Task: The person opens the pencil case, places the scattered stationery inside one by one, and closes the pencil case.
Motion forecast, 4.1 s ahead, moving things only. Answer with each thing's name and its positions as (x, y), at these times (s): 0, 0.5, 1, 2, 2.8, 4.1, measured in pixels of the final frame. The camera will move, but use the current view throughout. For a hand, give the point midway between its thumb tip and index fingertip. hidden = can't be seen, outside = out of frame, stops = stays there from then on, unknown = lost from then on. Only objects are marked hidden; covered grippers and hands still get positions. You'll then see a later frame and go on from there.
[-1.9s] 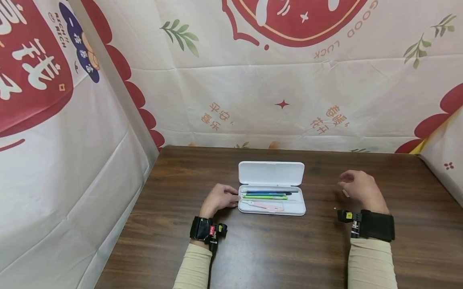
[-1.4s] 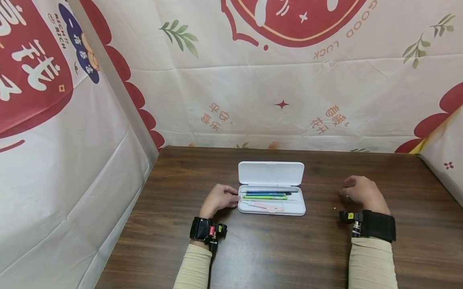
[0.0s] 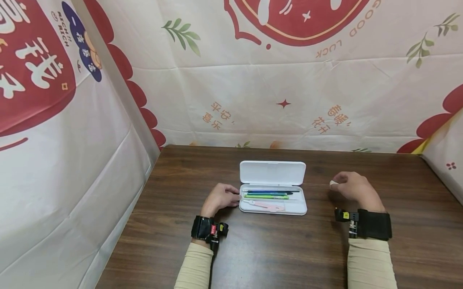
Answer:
small white eraser: (333, 185) (324, 183) (318, 182) (301, 186) (291, 193) (289, 203)
right hand: (340, 184) (331, 184) (324, 184) (306, 188) (296, 195) (296, 205)

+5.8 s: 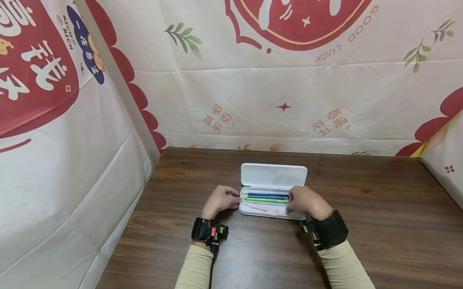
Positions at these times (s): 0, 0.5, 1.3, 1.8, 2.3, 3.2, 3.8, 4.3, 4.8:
white pencil case: (273, 192) (273, 192) (273, 192) (273, 192) (273, 191) (273, 194) (273, 200) stops
right hand: (296, 210) (296, 207) (291, 186) (292, 175) (285, 169) (284, 177) (284, 191) (282, 206) (283, 213)

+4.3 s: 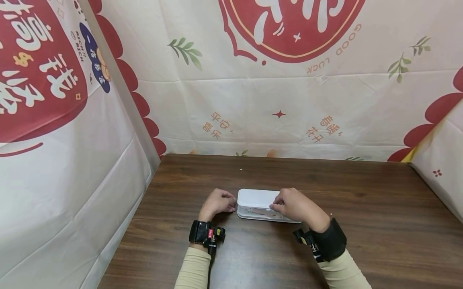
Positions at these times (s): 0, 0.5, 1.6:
right hand: (278, 209) (279, 216) (280, 219)

